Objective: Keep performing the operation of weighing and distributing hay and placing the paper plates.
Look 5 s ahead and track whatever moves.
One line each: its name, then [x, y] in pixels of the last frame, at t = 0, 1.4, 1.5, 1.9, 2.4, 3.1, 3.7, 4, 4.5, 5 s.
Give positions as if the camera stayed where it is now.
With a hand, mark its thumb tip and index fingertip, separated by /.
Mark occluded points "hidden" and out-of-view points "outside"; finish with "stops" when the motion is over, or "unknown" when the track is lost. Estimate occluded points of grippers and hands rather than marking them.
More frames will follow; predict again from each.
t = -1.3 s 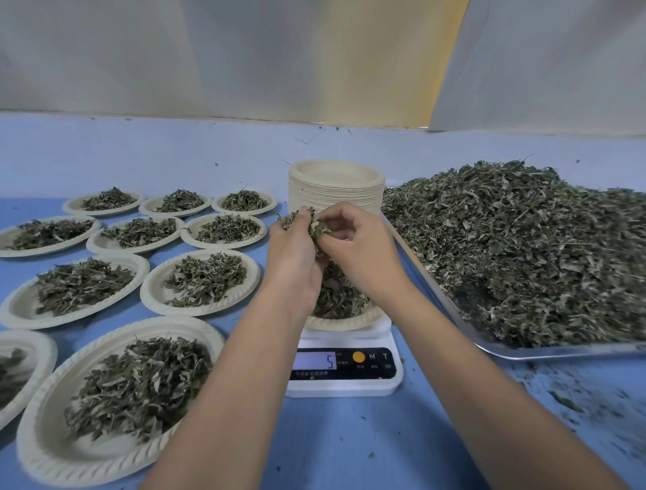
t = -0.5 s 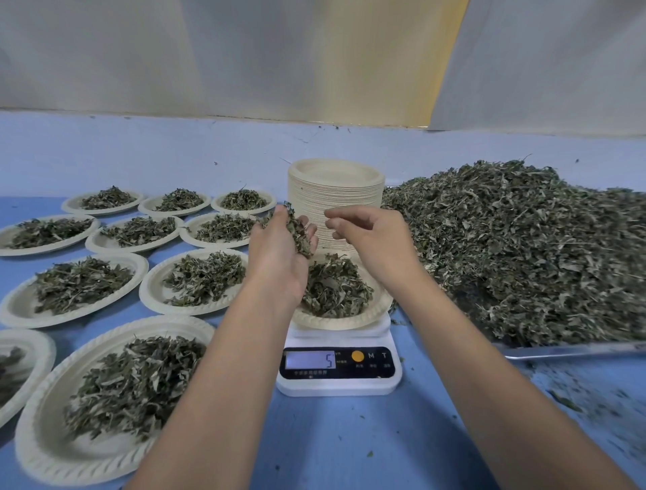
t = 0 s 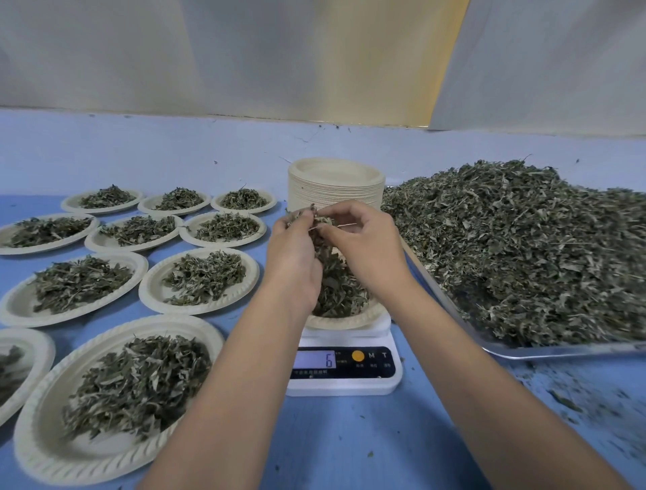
handful of dried leaves: [307, 221] [277, 229] [277, 229] [278, 230] [279, 231] [282, 232] [400, 216] [468, 236] hidden hidden
left hand: [310, 213]/[312, 205] [273, 209]/[279, 205] [273, 209]/[281, 207] [272, 208]/[281, 207] [273, 209]/[282, 207] [276, 210]/[284, 204] [396, 208]/[398, 208] [472, 240]/[477, 232] [488, 248]/[512, 255] [445, 233]/[459, 237]
right hand: [316, 226]/[316, 213] [329, 218]/[333, 205] [330, 215]/[333, 204] [336, 209]/[337, 200] [333, 209]/[336, 202] [336, 207]/[323, 210] [418, 213]/[403, 221] [476, 241]/[456, 236] [487, 232]/[473, 222] [461, 239]/[456, 221]

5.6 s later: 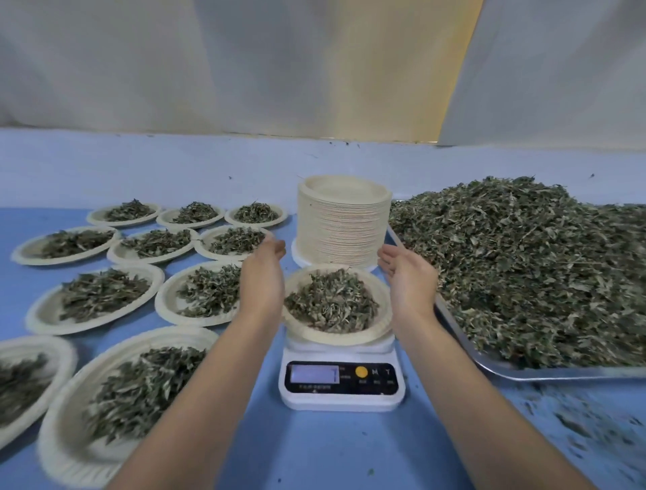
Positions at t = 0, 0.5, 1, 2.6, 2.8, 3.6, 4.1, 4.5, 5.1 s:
paper plate filled with dried leaves: [334, 303] [329, 296] [218, 255] hidden outside stops
beige paper plate: [345, 190] [345, 190] [345, 190] [345, 190] [345, 190] [342, 185] [340, 166] [308, 191] [337, 278]
left hand: [269, 235]/[287, 237] [277, 276]/[283, 262] [171, 258]/[173, 244] unknown
right hand: [394, 259]/[383, 246] [387, 263]/[373, 247] [270, 254]/[264, 252] [129, 267]/[121, 274] [149, 258]/[139, 266] [330, 193]/[326, 194] [342, 187]/[326, 170] [317, 246]/[303, 222] [393, 261]/[383, 271]

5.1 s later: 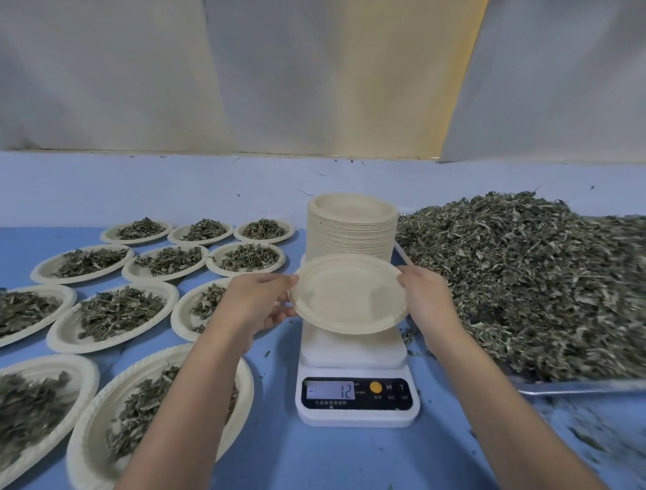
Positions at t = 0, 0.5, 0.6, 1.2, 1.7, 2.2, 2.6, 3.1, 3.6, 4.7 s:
beige paper plate: [349, 294] [344, 317] [345, 320] [352, 320] stops
bunch of dried green leaves: hidden hidden hidden hidden hidden hidden hidden hidden [441, 279] [344, 266]
left hand: [297, 278]/[298, 280] [283, 287]/[289, 304] [282, 288]/[289, 304] [321, 268]/[340, 267] [416, 251]/[439, 253] [385, 242]/[404, 238] [376, 237]/[392, 234] [372, 239]/[388, 237] [371, 239]/[386, 237] [307, 243]/[325, 241]
right hand: [402, 277]/[393, 287] [389, 292]/[407, 304] [389, 295]/[406, 304] [456, 269]/[439, 293] [447, 302]/[454, 330] [425, 278]/[421, 265] [428, 276]/[428, 273] [428, 282]/[430, 274] [435, 291]/[436, 291] [345, 236]/[343, 251]

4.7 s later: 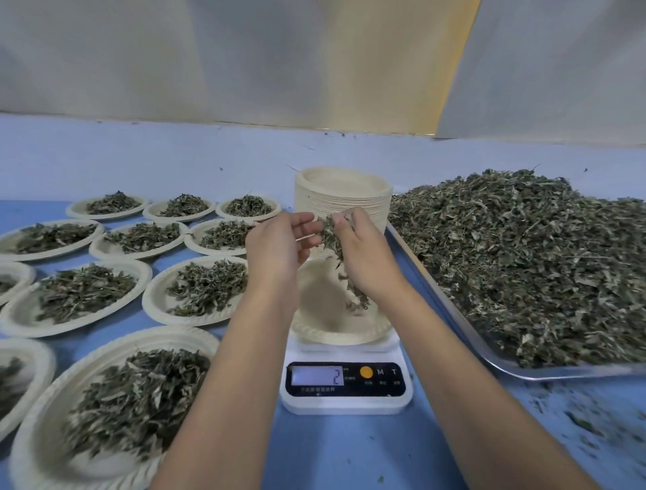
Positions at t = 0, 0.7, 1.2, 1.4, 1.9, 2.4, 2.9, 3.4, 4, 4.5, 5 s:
bunch of dried green leaves: [334, 242] [337, 243] [346, 235] [347, 235] [346, 241] [352, 250] [345, 264] [348, 295] stops
left hand: [293, 217]/[313, 214] [292, 224]/[311, 216] [292, 221]/[313, 217] [291, 221]/[314, 218] [293, 221]/[313, 219] [292, 224]/[311, 219] [290, 224]/[309, 219] [288, 223]/[310, 221] [309, 225]/[331, 223] [347, 234]/[368, 230] [345, 235]/[366, 232]
right hand: [336, 211]/[333, 227] [328, 232]/[321, 237] [339, 219]/[331, 211] [341, 220]/[331, 211] [342, 218]/[330, 217] [339, 219]/[323, 224] [331, 226]/[321, 226] [335, 215]/[319, 209] [359, 204]/[344, 197] [447, 262]/[429, 249] [437, 286]/[445, 287]

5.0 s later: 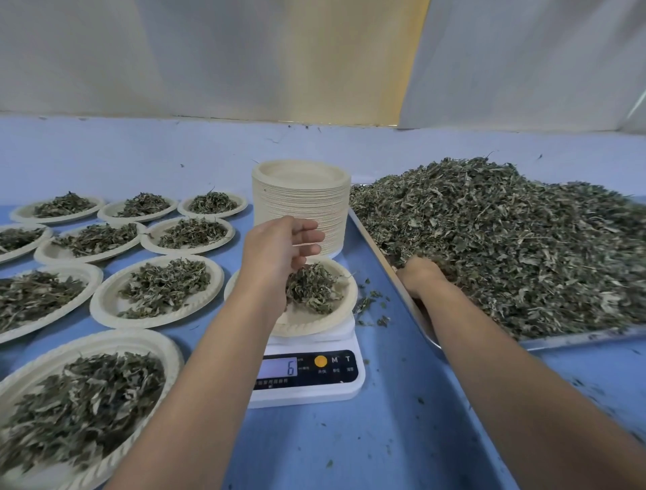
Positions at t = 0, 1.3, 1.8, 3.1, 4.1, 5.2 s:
small clump of dried leaves: hidden [401, 264] [336, 215] [296, 214] [298, 214] hidden
left hand: [296, 226]/[317, 223] [295, 229]/[314, 226] [256, 212]/[274, 206] [244, 214]/[265, 209] [260, 215]/[280, 211] [406, 245]/[414, 244]
right hand: [399, 273]/[408, 274] [413, 258]/[398, 254] [335, 210]/[339, 200] [291, 216]/[291, 202] [295, 220]/[293, 205] [450, 259]/[430, 249]

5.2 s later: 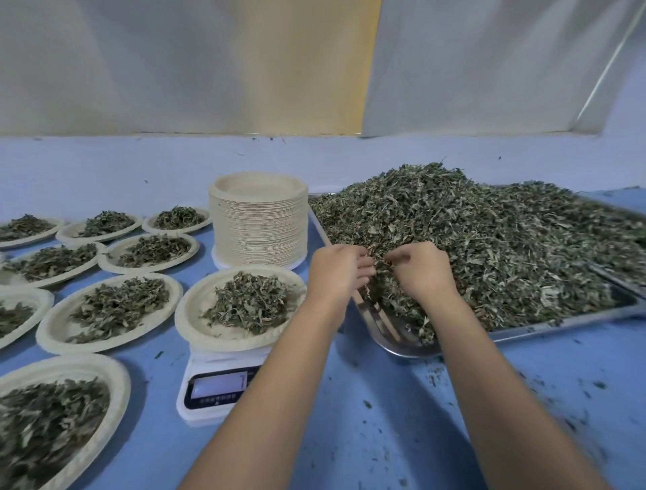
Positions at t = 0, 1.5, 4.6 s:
beige paper plate: [242, 307] [234, 298] outside
left hand: [356, 253]/[366, 251] [184, 288]/[186, 267] [126, 218]/[149, 204]
right hand: [403, 263]/[385, 254] [287, 246]/[279, 238] [167, 193]/[165, 193]

